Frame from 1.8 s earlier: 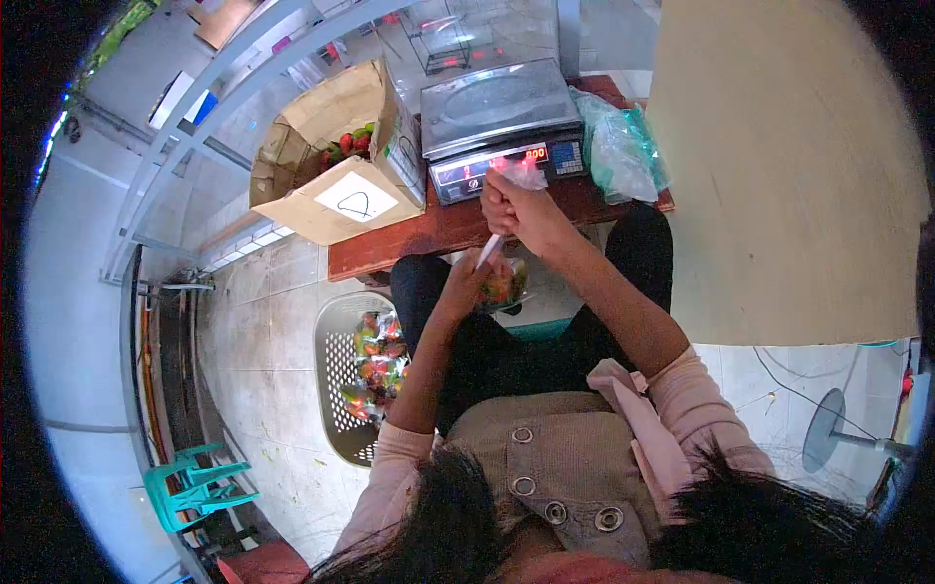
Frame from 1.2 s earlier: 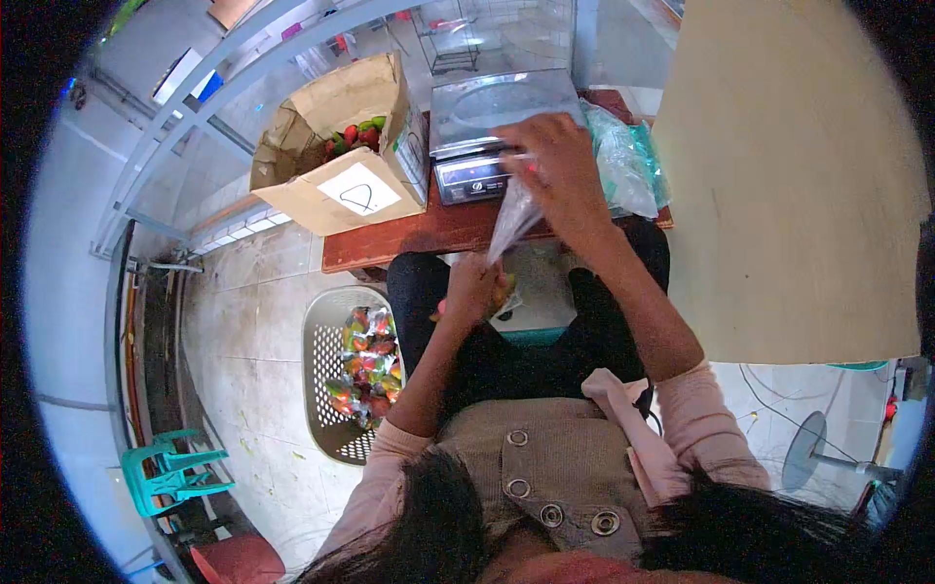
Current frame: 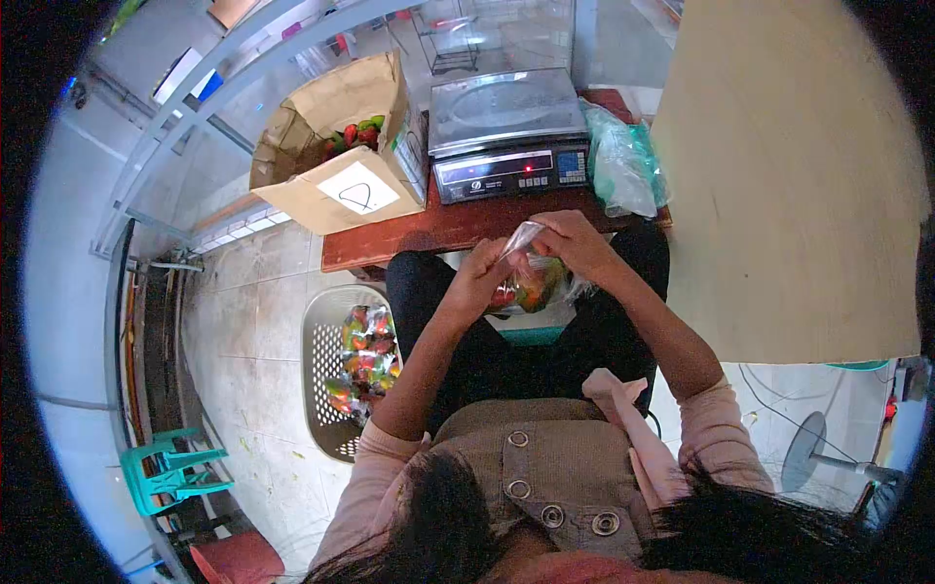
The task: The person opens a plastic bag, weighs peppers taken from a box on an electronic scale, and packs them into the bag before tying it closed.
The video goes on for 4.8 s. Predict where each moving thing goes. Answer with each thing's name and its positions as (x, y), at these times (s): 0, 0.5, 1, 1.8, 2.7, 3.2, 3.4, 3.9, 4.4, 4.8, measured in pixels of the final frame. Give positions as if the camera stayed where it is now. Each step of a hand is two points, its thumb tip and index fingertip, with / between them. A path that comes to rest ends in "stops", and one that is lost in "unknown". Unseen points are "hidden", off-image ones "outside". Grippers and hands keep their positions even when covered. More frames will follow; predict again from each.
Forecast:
clear bag filled with peppers: (523, 282) (498, 285) (532, 240) (530, 238) (536, 226) (574, 247) (531, 232) (601, 295) (550, 270) (591, 302)
left hand: (517, 259)/(524, 262) (485, 276)/(487, 271) (502, 189)/(503, 204) (519, 244)/(514, 230) (524, 221)/(520, 208) (536, 206)/(531, 198) (510, 227)/(509, 216) (560, 226)/(552, 221) (525, 254)/(521, 245) (562, 256)/(555, 244)
right hand: (533, 236)/(541, 241) (579, 257)/(586, 253) (502, 269)/(504, 251) (586, 221)/(579, 213) (571, 235)/(583, 234) (522, 266)/(493, 278) (553, 258)/(549, 255) (588, 234)/(547, 252) (551, 248)/(548, 230) (556, 249)/(535, 252)

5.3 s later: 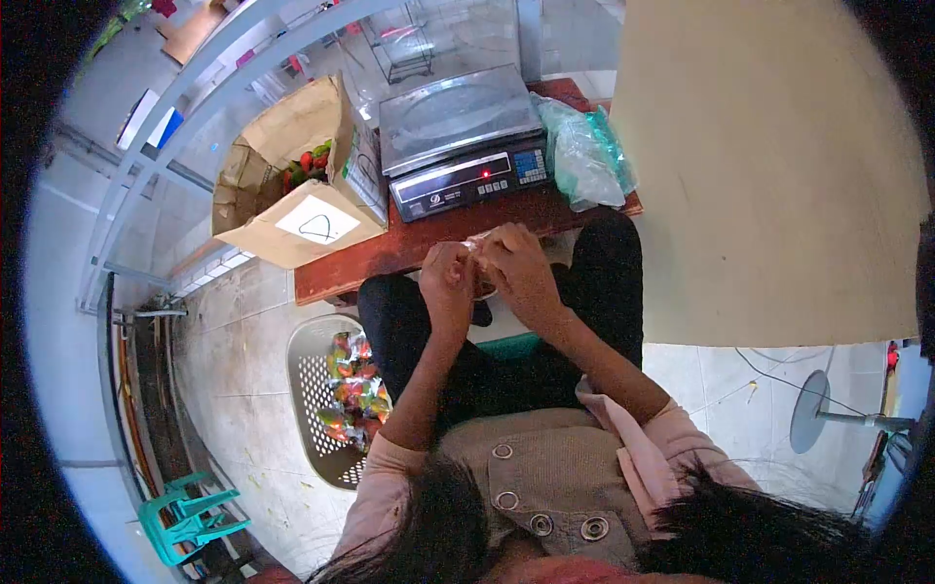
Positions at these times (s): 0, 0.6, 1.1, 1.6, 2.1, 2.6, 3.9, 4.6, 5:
clear bag filled with peppers: (481, 272) (497, 213) (471, 212) (472, 219) (473, 220) (477, 216) (480, 222) (470, 257) (461, 326)
left hand: (474, 255)/(467, 255) (490, 210)/(486, 196) (477, 223)/(466, 201) (465, 232)/(461, 214) (461, 206)/(454, 205) (459, 204)/(453, 201) (479, 217)/(477, 207) (479, 252)/(475, 238) (453, 322)/(453, 303)
right hand: (484, 252)/(489, 244) (493, 178)/(503, 191) (474, 204)/(476, 194) (471, 209)/(476, 201) (471, 201)/(474, 194) (471, 202)/(473, 197) (482, 201)/(493, 206) (487, 250)/(487, 241) (471, 315)/(462, 316)

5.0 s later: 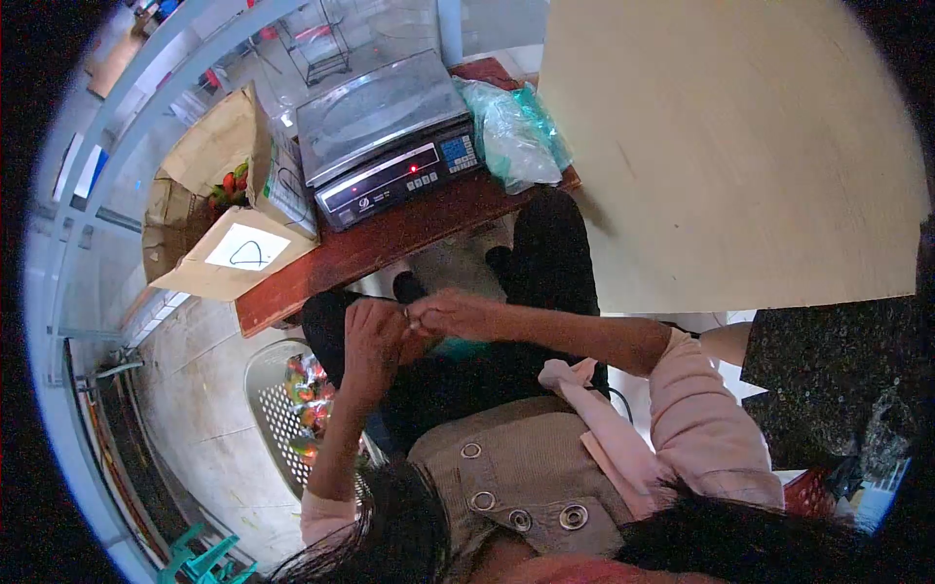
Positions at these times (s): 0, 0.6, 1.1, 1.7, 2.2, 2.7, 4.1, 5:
clear bag filled with peppers: (412, 336) (439, 359) (438, 357) (458, 291) (304, 344) (310, 379) stops
empty clear plastic bag: hidden hidden hidden hidden hidden hidden (520, 150) (402, 252)
left hand: (403, 335)/(399, 314) (440, 354)/(435, 344) (433, 350)/(425, 343) (434, 281)/(430, 266) (284, 354)/(285, 339) (290, 381)/(283, 384) (350, 292)/(350, 287) (408, 259)/(416, 261)
right hand: (420, 326)/(411, 328) (459, 355)/(457, 366) (452, 350)/(446, 355) (480, 259)/(459, 267) (440, 306)/(435, 304) (466, 265)/(462, 264) (537, 137)/(531, 141) (439, 313)/(431, 303)

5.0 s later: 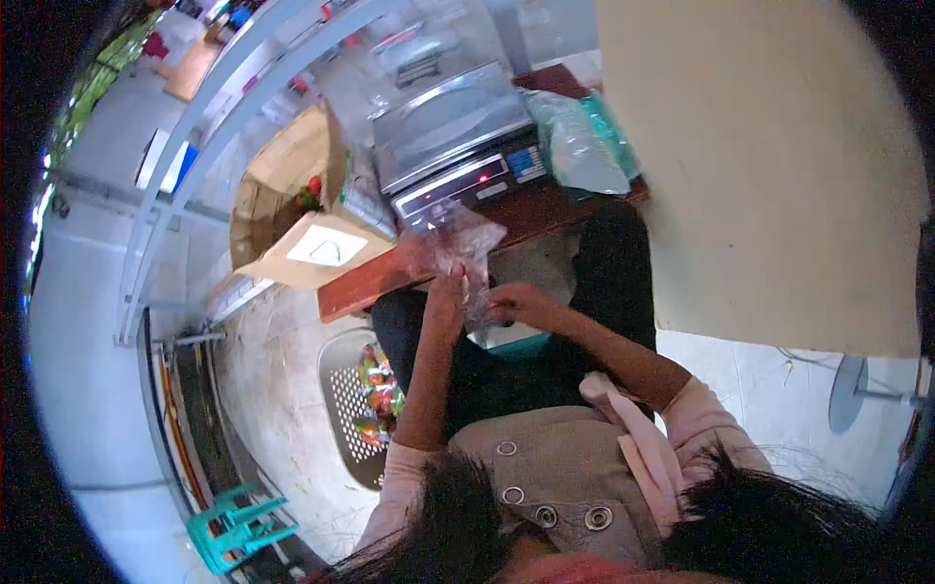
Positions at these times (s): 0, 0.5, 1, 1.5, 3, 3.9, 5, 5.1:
empty clear plastic bag: (460, 260) (462, 262) (482, 271) (453, 276) (445, 275) (504, 308) (434, 289) (448, 303)
left hand: (463, 267)/(474, 268) (437, 265)/(441, 260) (467, 272)/(481, 281) (424, 263)/(427, 250) (395, 288)/(402, 288) (477, 267)/(478, 277) (352, 277)/(331, 266) (414, 283)/(355, 253)
right hand: (491, 319)/(487, 309) (530, 258)/(535, 266) (543, 234)/(531, 237) (503, 304)/(491, 303) (528, 249)/(528, 259) (499, 265)/(505, 268) (492, 250)/(489, 251) (474, 270)/(475, 270)

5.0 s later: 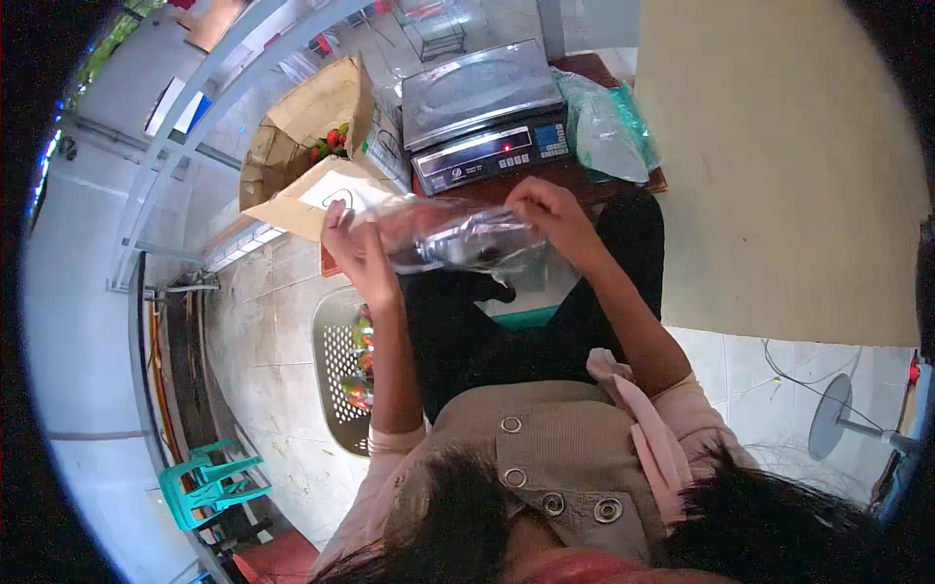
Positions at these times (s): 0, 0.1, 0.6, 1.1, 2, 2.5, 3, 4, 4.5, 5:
empty clear plastic bag: (456, 238) (472, 250) (453, 236) (478, 245) (446, 278) (462, 245) (509, 273) (539, 197) (539, 214) (521, 197)
left hand: (374, 215)/(353, 205) (442, 223)/(387, 185) (400, 211)/(418, 221) (417, 222)/(429, 226) (466, 261)/(469, 266) (455, 249)/(463, 252) (492, 261)/(479, 243) (527, 204)/(529, 196) (545, 224)/(553, 223) (526, 202)/(534, 208)
right hand: (519, 207)/(516, 208) (500, 223)/(501, 224) (566, 190)/(563, 172) (529, 198)/(530, 208) (470, 272)/(475, 264) (528, 223)/(521, 223) (496, 221)/(504, 226) (574, 185)/(584, 181) (364, 70)/(359, 62) (337, 126)/(332, 125)

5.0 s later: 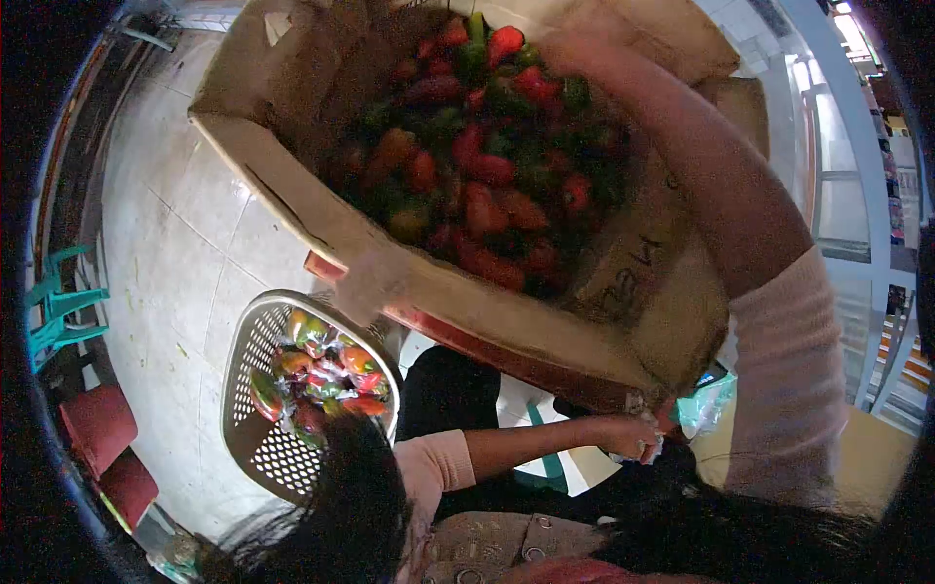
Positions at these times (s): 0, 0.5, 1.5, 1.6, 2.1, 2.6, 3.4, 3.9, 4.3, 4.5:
empty clear plastic bag: (640, 431) (643, 423) (646, 406) (644, 404) (647, 409) (649, 412) (650, 408) (651, 414) (647, 424) (649, 421)
handful of red and green peppers: hidden hidden hidden hidden (430, 130) (427, 97) (485, 94) (747, 178) (751, 302) (725, 302)
left hand: (645, 461)/(640, 457) (645, 451)/(644, 452) (654, 433)/(649, 433) (660, 431)/(652, 432) (666, 416)/(655, 425) (664, 420)/(658, 422) (644, 417)/(637, 418) (642, 425)/(640, 423) (644, 438)/(644, 430) (647, 430)/(643, 427)
right hand: (561, 63)/(550, 45) (566, 103)/(560, 95) (420, 103)/(420, 95) (430, 111)/(429, 100) (445, 127)/(436, 117) (443, 103)/(433, 90) (452, 116)/(449, 103) (720, 136)/(660, 70) (739, 304)/(755, 280) (741, 277)/(757, 256)

